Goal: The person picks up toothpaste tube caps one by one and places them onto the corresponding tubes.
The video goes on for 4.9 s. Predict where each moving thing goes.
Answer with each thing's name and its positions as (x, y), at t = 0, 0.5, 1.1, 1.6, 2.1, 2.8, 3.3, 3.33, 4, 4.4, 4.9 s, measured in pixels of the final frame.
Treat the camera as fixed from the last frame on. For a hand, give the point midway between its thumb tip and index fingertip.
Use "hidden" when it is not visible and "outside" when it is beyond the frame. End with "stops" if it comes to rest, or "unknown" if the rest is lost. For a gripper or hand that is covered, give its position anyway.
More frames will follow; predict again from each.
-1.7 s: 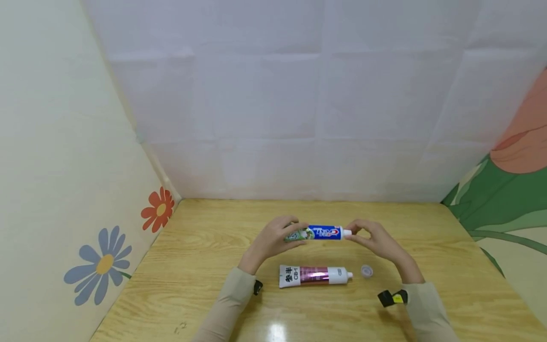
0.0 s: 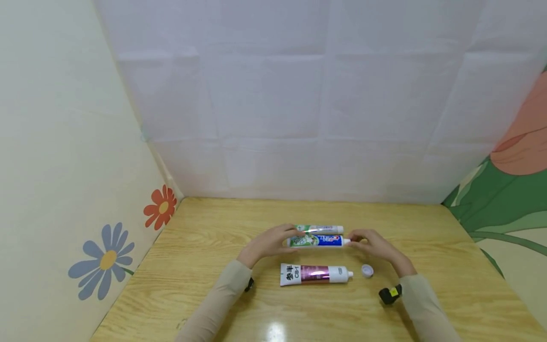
left hand: (292, 244) (292, 245) (292, 248) (292, 249) (292, 249) (294, 248) (294, 250) (295, 250) (295, 260) (296, 265) (297, 271)
right hand: (337, 243) (337, 246) (337, 247) (337, 248) (337, 247) (341, 246) (344, 248) (344, 248) (351, 260) (352, 266) (353, 270)

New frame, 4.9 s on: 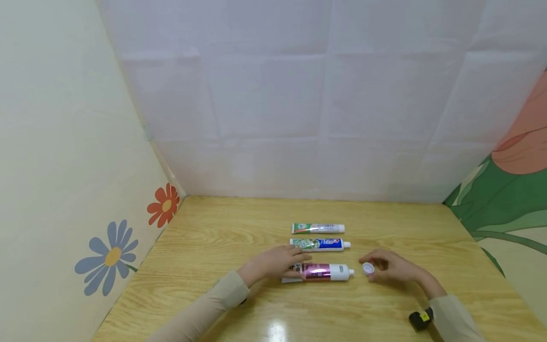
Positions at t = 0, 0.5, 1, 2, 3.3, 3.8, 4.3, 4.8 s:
pink and white toothpaste tube: (316, 272) (316, 272) (316, 272) (314, 270) (313, 261) (312, 249) (312, 242) (314, 234)
large white toothpaste cap: (368, 268) (368, 268) (368, 266) (364, 263) (360, 248) (360, 242) (362, 235) (361, 232)
left hand: (300, 268) (300, 273) (302, 273) (300, 269) (297, 260) (295, 250) (294, 243) (296, 237)
right hand: (355, 268) (357, 269) (356, 268) (353, 264) (350, 250) (349, 242) (351, 235) (350, 232)

